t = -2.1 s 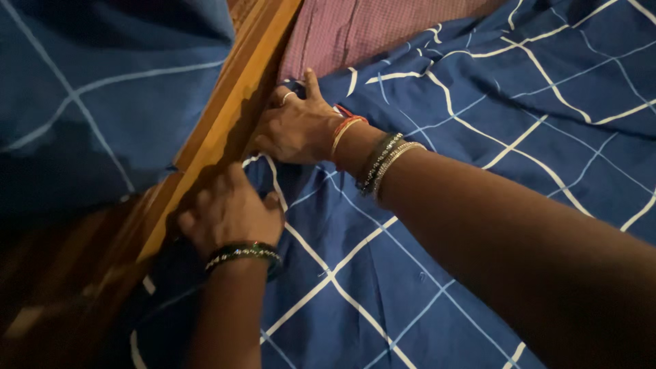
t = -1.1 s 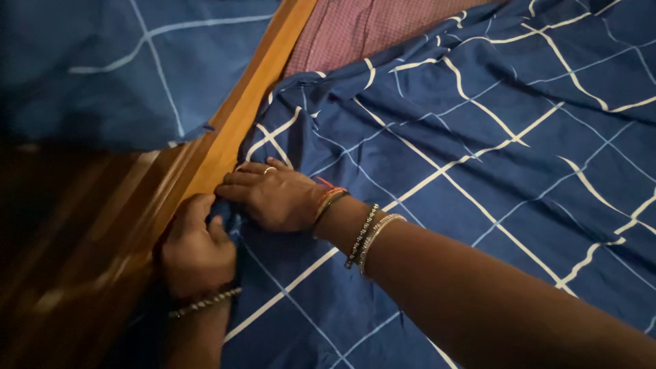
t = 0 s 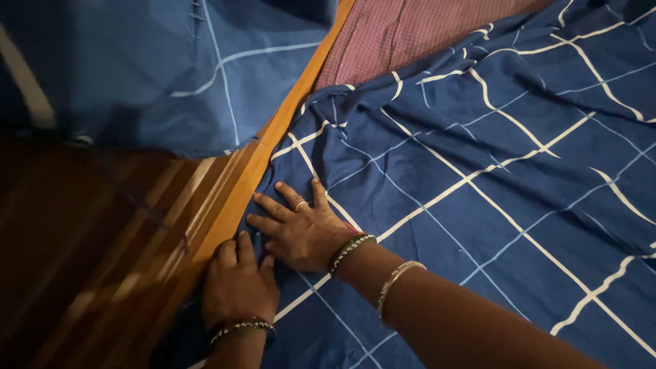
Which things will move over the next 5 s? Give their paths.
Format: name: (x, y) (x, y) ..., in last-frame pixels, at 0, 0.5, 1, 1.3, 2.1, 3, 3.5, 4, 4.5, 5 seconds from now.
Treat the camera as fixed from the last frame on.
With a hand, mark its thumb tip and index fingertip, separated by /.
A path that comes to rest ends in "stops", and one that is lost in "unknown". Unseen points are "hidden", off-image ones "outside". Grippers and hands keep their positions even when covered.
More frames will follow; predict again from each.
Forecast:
blue checked bedsheet: (446, 215) (457, 205) (495, 176) (516, 171) (528, 172) (507, 146) (493, 110) (477, 149) (486, 155) (489, 141)
left hand: (270, 259)/(242, 233) (281, 244)/(248, 225) (375, 186)/(356, 149) (375, 157)/(345, 122) (361, 135)/(345, 106) (352, 131)/(353, 97) (342, 131)/(332, 94) (337, 133)/(327, 93) (335, 134)/(321, 99) (337, 133)/(327, 95)
right hand: (269, 251)/(249, 217) (317, 229)/(308, 186) (389, 157)/(391, 129) (393, 151)/(394, 122) (393, 150)/(389, 119) (384, 143)/(390, 109) (373, 69)/(373, 46) (406, 82)/(397, 61) (411, 87)/(410, 80) (461, 64)/(458, 67)

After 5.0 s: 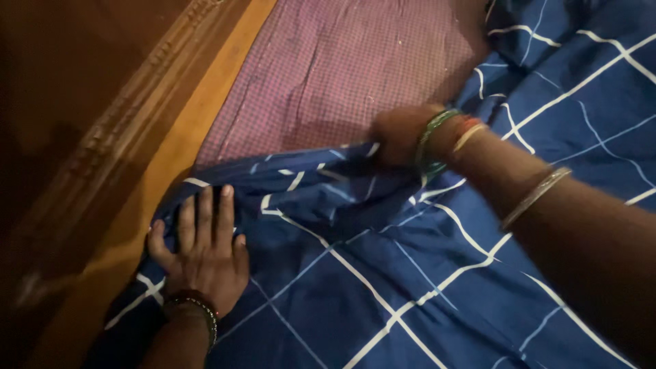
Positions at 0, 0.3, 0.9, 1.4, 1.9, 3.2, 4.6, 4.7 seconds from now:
blue checked bedsheet: (420, 246) (419, 221) (378, 206) (367, 211) (371, 212) (420, 170) (311, 222) (318, 224)
left hand: (239, 238)/(223, 192) (238, 243)/(228, 195) (257, 246)/(223, 191) (269, 236)/(218, 185) (270, 210)/(215, 173) (249, 173)/(230, 165) (237, 175)/(228, 169) (240, 178)/(229, 171)
right hand: (382, 152)/(382, 151) (381, 86)/(396, 77) (299, 46)/(305, 31) (278, 104)/(293, 56) (292, 142)/(288, 96) (305, 166)/(276, 150) (288, 152)/(287, 143) (285, 152)/(284, 143)

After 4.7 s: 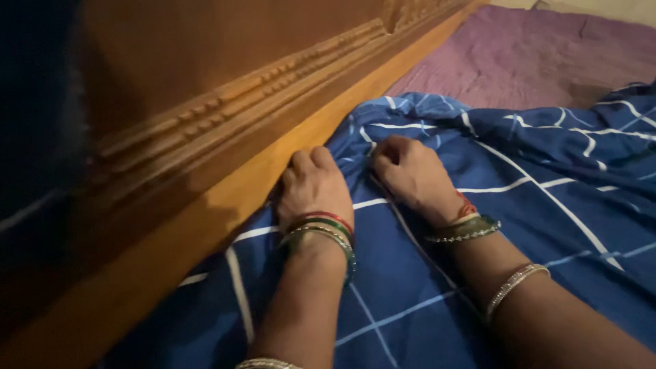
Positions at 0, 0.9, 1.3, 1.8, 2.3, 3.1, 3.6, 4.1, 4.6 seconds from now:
blue checked bedsheet: (395, 251) (500, 207) (493, 212) (491, 211) (491, 212) (535, 207) (518, 210) (511, 210) (509, 212)
left hand: (326, 168)/(317, 158) (332, 146)/(319, 144) (338, 178)/(326, 170) (326, 179)/(308, 177) (316, 172)/(305, 171) (381, 150)/(362, 147) (357, 170)/(313, 178) (337, 167)/(309, 155) (344, 183)/(331, 152)
right hand: (380, 156)/(379, 152) (369, 145)/(370, 131) (354, 156)/(353, 133) (354, 163)/(352, 126) (356, 163)/(354, 125) (369, 112)/(362, 126) (359, 140)/(352, 131) (344, 169)/(330, 147) (347, 172)/(333, 140)

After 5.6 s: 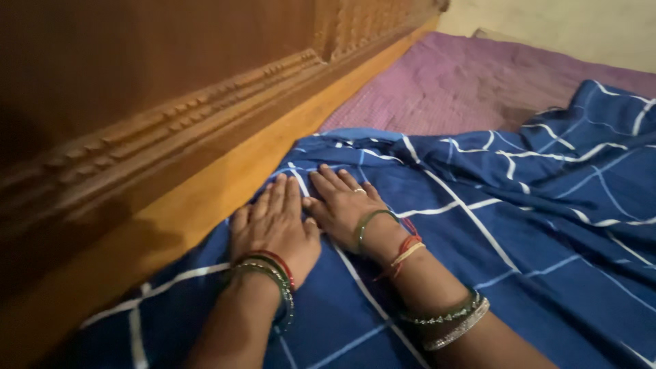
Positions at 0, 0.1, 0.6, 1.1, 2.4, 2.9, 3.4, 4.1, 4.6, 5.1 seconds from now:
blue checked bedsheet: (451, 236) (451, 238) (450, 232) (442, 223) (459, 220) (501, 192) (511, 177) (507, 182) (523, 195) (526, 193)
left hand: (310, 220)/(290, 174) (311, 218)/(290, 174) (315, 216)/(296, 171) (324, 216)/(304, 172) (328, 211)/(317, 160) (334, 171)/(325, 155) (359, 155)/(339, 120) (365, 157)/(358, 132) (338, 163)/(341, 145) (343, 149)/(343, 128)
right hand: (308, 203)/(316, 172) (309, 203)/(317, 174) (315, 201)/(320, 170) (319, 199)/(319, 168) (324, 183)/(331, 151) (354, 160)/(344, 150) (393, 129)/(402, 101) (371, 159)/(366, 139) (362, 151)/(381, 167) (384, 146)/(385, 141)

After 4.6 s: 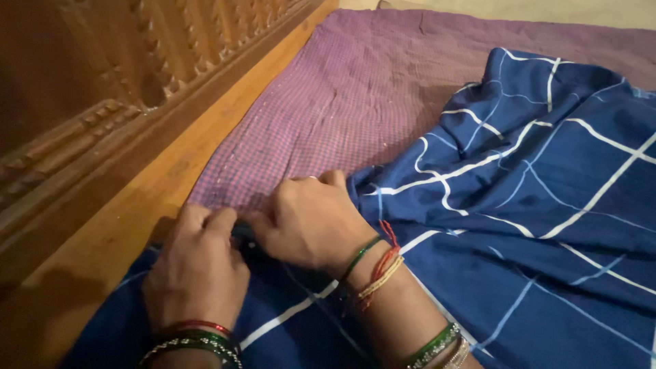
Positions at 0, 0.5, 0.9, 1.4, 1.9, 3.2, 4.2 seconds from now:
blue checked bedsheet: (451, 236) (454, 235) (455, 239) (454, 239) (444, 241) (420, 229) (397, 243)
left hand: (231, 241)/(232, 213) (229, 227)/(223, 200) (246, 250)/(223, 192) (234, 221)/(202, 202) (264, 242)/(243, 192) (259, 252)/(228, 202) (255, 244)/(235, 188)
right hand: (255, 223)/(288, 231) (284, 205)/(287, 195) (269, 248)/(269, 200) (305, 169)/(302, 150) (318, 203)/(303, 170) (265, 210)/(263, 149) (294, 198)/(269, 170)

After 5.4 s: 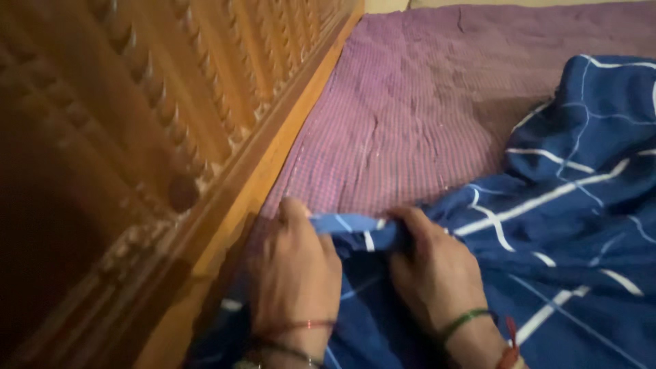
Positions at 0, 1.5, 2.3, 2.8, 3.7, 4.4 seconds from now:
blue checked bedsheet: (502, 256) (528, 257) (529, 257) (506, 261) (515, 258) (515, 258)
left hand: (315, 227)/(301, 220) (285, 240)/(279, 204) (316, 247)/(304, 203) (344, 265)/(340, 221) (311, 256)/(288, 257) (276, 242)/(259, 236)
right hand: (397, 254)/(396, 211) (383, 206)/(387, 161) (374, 196)/(368, 171) (371, 225)/(414, 128) (370, 201)/(392, 175) (334, 230)/(327, 165)

